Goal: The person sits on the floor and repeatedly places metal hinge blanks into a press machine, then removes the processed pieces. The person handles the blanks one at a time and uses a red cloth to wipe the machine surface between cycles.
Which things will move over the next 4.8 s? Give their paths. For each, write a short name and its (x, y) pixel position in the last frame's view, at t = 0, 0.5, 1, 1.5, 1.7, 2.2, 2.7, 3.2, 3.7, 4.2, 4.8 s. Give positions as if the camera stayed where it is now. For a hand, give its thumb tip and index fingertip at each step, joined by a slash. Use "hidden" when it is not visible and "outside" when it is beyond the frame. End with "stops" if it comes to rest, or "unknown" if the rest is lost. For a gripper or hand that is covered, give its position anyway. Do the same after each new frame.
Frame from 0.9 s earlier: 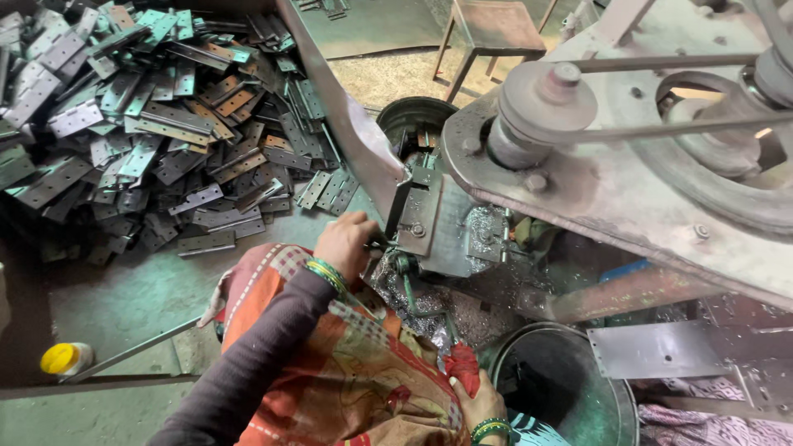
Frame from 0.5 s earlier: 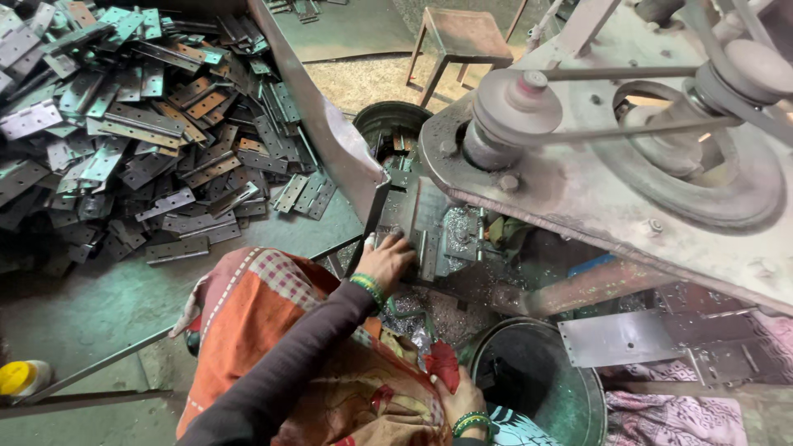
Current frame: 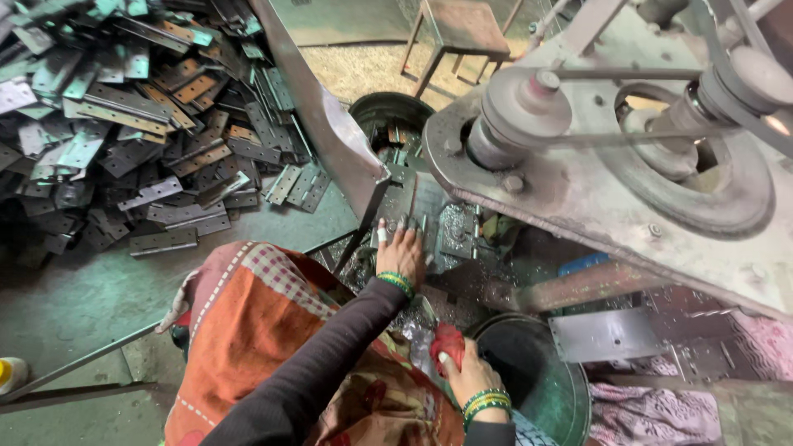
steel hinge blank: (420, 235) (423, 234) (425, 234) (423, 234) (424, 233) (422, 232) (426, 223) (427, 212) (424, 201) (424, 192) (416, 227)
red cloth-wrapped lever handle: (447, 347) (448, 351) (438, 360) (435, 361) (437, 357) (433, 361) (436, 360) (444, 354) (444, 353) (438, 357) (434, 351)
left hand: (425, 259)/(418, 236) (418, 259)/(416, 236) (419, 261)/(419, 237) (417, 263)/(416, 238) (414, 263)/(416, 241) (411, 256)/(416, 236) (415, 246)/(420, 231) (414, 233)/(420, 215) (416, 222)/(422, 204) (430, 223)/(427, 195) (407, 265)/(418, 230)
right hand: (444, 359)/(464, 347) (440, 359)/(466, 346) (431, 366)/(454, 355) (425, 369)/(451, 357) (428, 366)/(456, 356) (421, 370)/(445, 356) (431, 369)/(457, 355) (441, 370)/(462, 358) (442, 369)/(464, 360) (431, 373)/(454, 364) (423, 365)/(449, 356)

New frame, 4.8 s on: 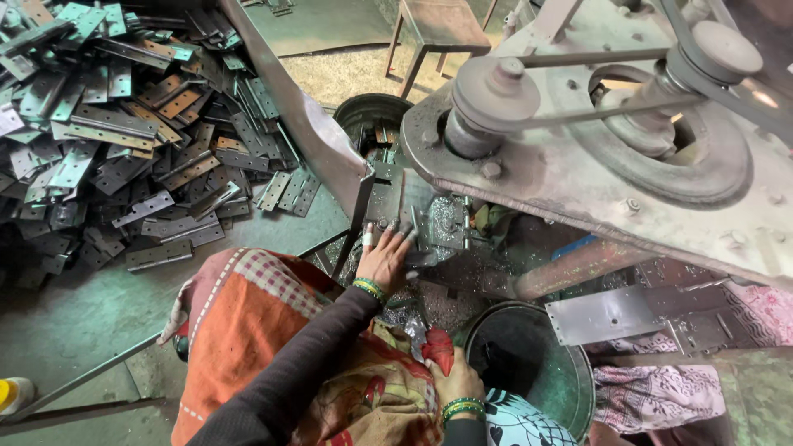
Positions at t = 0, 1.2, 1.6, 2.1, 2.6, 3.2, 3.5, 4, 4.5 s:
steel hinge blank: (410, 227) (405, 223) (413, 240) (415, 232) (415, 237) (415, 223) (419, 220) (417, 210) (416, 204)
left hand: (404, 265)/(412, 230) (417, 245)/(407, 224) (418, 263)/(407, 232) (419, 264)/(409, 233) (416, 274)/(408, 243) (407, 250)/(410, 232) (407, 249)/(409, 228) (405, 235)/(410, 215) (405, 228)/(410, 208)

